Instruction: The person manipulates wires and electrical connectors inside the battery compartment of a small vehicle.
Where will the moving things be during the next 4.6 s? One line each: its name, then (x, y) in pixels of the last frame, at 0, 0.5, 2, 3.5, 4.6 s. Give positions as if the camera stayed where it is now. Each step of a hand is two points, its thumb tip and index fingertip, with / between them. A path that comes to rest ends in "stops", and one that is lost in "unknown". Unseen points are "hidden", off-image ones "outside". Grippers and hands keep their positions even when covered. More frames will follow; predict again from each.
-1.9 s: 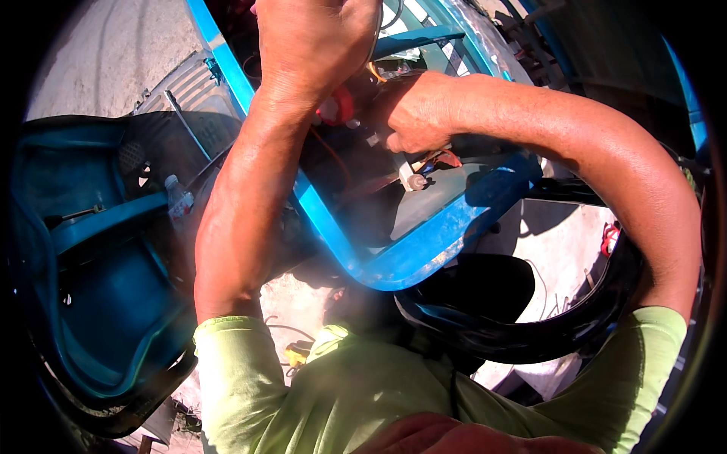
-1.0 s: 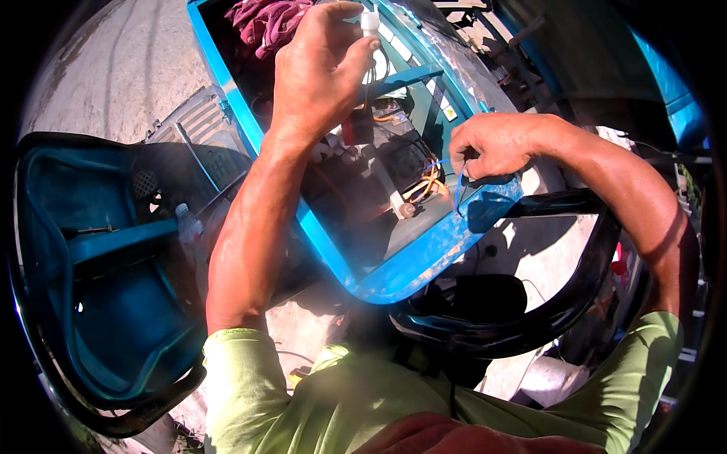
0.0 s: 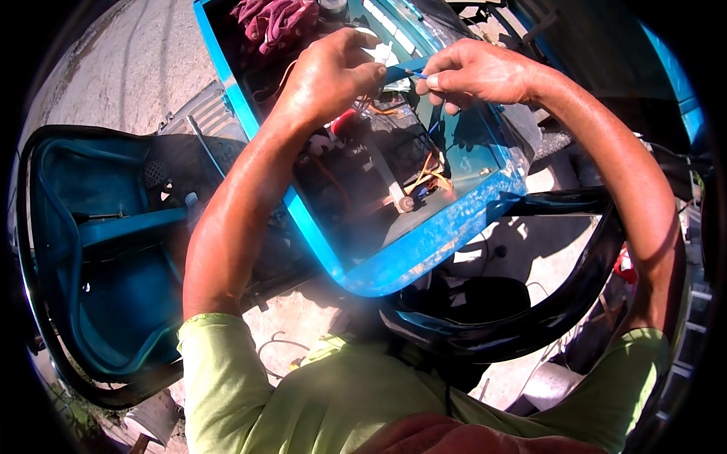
white plastic connector with colored wires: (383, 53) (390, 62) (402, 87) (399, 91) hidden
blue wire: (420, 76) (430, 82) (428, 85) (422, 91) (420, 91)
left hand: (379, 69)/(371, 45) (384, 79)/(380, 52) (376, 98)/(386, 83) (377, 98)/(386, 87) unknown
right hand: (426, 82)/(427, 93) (436, 89)/(442, 97) (435, 89)/(444, 90) (435, 88)/(430, 76) (422, 87)/(420, 68)

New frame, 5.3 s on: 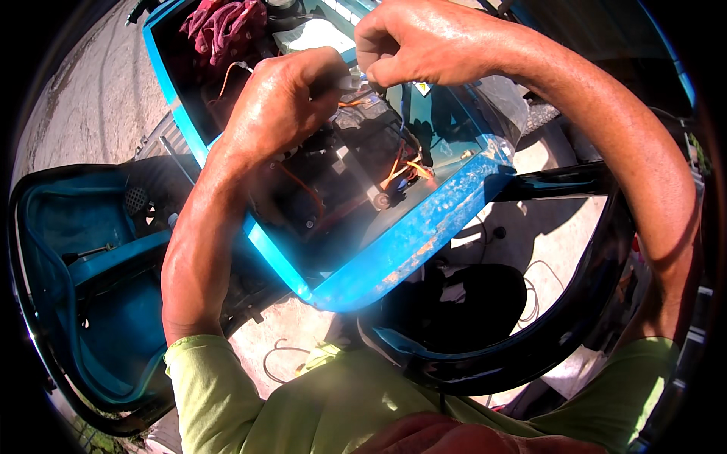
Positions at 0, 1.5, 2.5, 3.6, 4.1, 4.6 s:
white plastic connector with colored wires: (349, 84) (344, 83) (346, 83) (353, 73) (322, 38) (300, 21)
blue wire: (366, 79) (365, 79) (366, 79) (396, 63) (392, 68) (399, 85)
left hand: (327, 95)/(336, 79) (327, 92)/(336, 74) (330, 92)/(337, 77) (326, 86)/(337, 65) (323, 64)/(321, 40) (301, 39)/(307, 33)
right hand: (374, 71)/(377, 57) (386, 80)/(374, 55) (385, 81)/(373, 56) (409, 66)/(415, 56) (395, 57)/(391, 52) (381, 47)/(394, 48)

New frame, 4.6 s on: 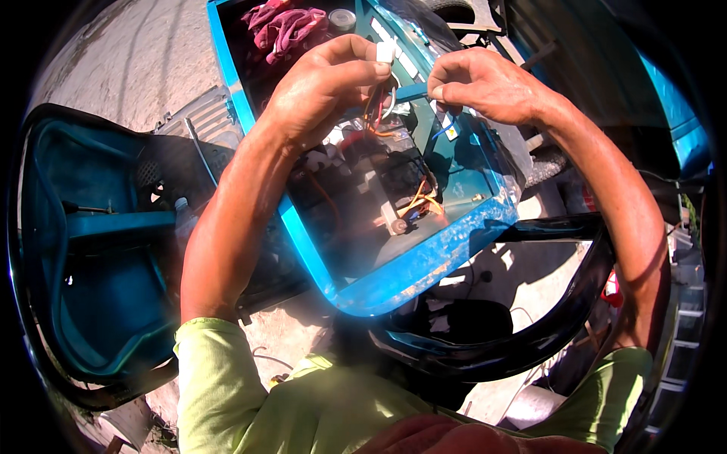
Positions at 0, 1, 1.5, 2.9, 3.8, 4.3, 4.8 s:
white plastic connector with colored wires: (385, 52) (368, 40) (391, 54) (414, 86) (414, 80) (414, 72) (417, 70)
white wire with stripped end: (392, 102) (385, 93) (395, 105) (407, 115) (408, 111) (401, 113) (405, 118)
left hand: (385, 69)/(384, 64) (369, 51)/(372, 52) (387, 65)/(391, 66) (385, 108)/(386, 95) (389, 100)/(384, 96) (387, 92)/(384, 90) (389, 82)/(386, 78)
right hand: (437, 93)/(443, 95) (431, 90)/(440, 102) (425, 89)/(420, 90) (422, 79)/(429, 89) (422, 74)/(421, 82) (406, 100)/(416, 104) (408, 99)/(419, 109)

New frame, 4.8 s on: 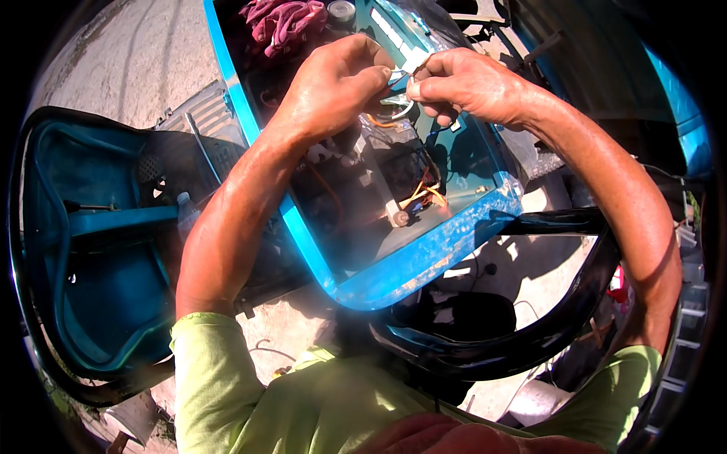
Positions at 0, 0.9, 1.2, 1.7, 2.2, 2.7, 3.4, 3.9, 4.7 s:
white plastic connector with colored wires: (416, 60) (397, 65) (390, 67) (411, 226) stops
white wire with stripped end: (404, 109) (396, 153) (394, 101) (407, 95) (396, 89) (397, 81) (399, 68) (401, 66) (401, 84)
left hand: (387, 73)/(385, 68) (366, 36)/(369, 43) (378, 75)/(372, 70) (390, 93)/(378, 85) (391, 75)/(388, 78) (387, 60)/(391, 72) (388, 66)/(388, 58) (389, 68)/(387, 61) (381, 75)/(380, 78)
right hand: (407, 90)/(419, 100) (403, 140)/(424, 137) (413, 99)/(422, 100) (414, 84)/(425, 88) (408, 97)/(416, 95) (407, 93)/(410, 88) (405, 79)/(409, 73) (406, 74)/(411, 72) (409, 71)/(411, 71)

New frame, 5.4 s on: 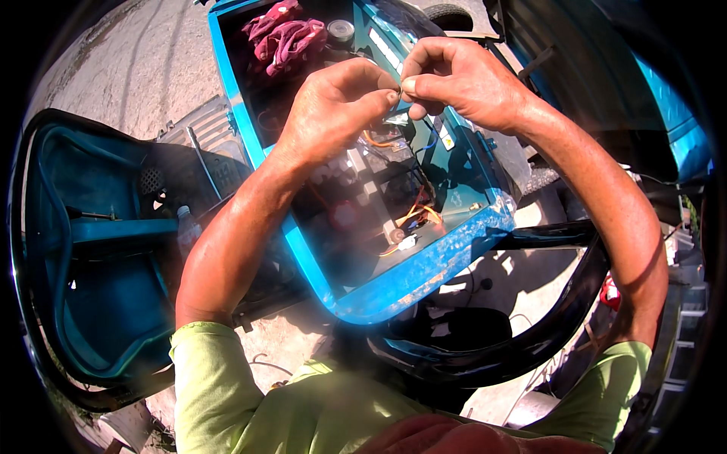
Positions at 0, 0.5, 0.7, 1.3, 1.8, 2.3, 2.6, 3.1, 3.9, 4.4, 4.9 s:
white wire with stripped end: (400, 95) (395, 100) (396, 105) (403, 102) (402, 90) (397, 86) (396, 89) (397, 86) (393, 82) stops
left hand: (391, 100)/(390, 93) (386, 93)/(385, 94) (383, 94)/(379, 95) (400, 103)/(394, 104) (400, 98)/(395, 102) (392, 97)/(393, 101) (394, 98)/(392, 108) (393, 99)/(391, 109) (393, 92)/(393, 101) stops
right hand: (406, 83)/(411, 85) (402, 91)/(407, 90) (405, 97)/(412, 94) (412, 94)/(410, 87) (407, 73)/(407, 85) (401, 83)/(398, 82) (403, 83)/(390, 66) (410, 87)/(398, 70) (398, 80)/(397, 79) stops

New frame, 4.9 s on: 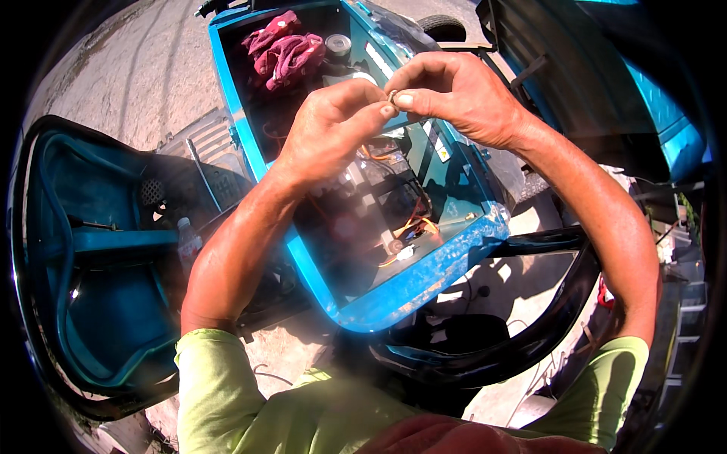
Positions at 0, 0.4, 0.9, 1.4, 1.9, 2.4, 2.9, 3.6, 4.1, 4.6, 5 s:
blue wire: hidden hidden hidden hidden hidden hidden hidden (457, 168) (445, 139) (442, 143) (441, 143)
white wire with stripped end: (392, 98) (395, 97) (400, 104) (395, 100) (382, 81) hidden hidden (399, 121) (405, 152) stops
left hand: (391, 109)/(389, 114) (392, 110)/(389, 114) (395, 117)/(392, 122) (394, 115)/(389, 119) (376, 99)/(374, 95) (344, 65)/(342, 59) (338, 66)/(338, 61) (391, 132)/(384, 126) (397, 149)/(391, 141) stops
right hand: (400, 101)/(394, 94) (410, 95)/(404, 86) (413, 94)/(415, 88) (418, 84)/(421, 83) (434, 179)/(436, 170) (422, 177)/(419, 159) (372, 143)/(374, 126) (460, 150)/(465, 146) (450, 147)/(458, 143) (453, 153)/(452, 143) (453, 155)/(452, 145)

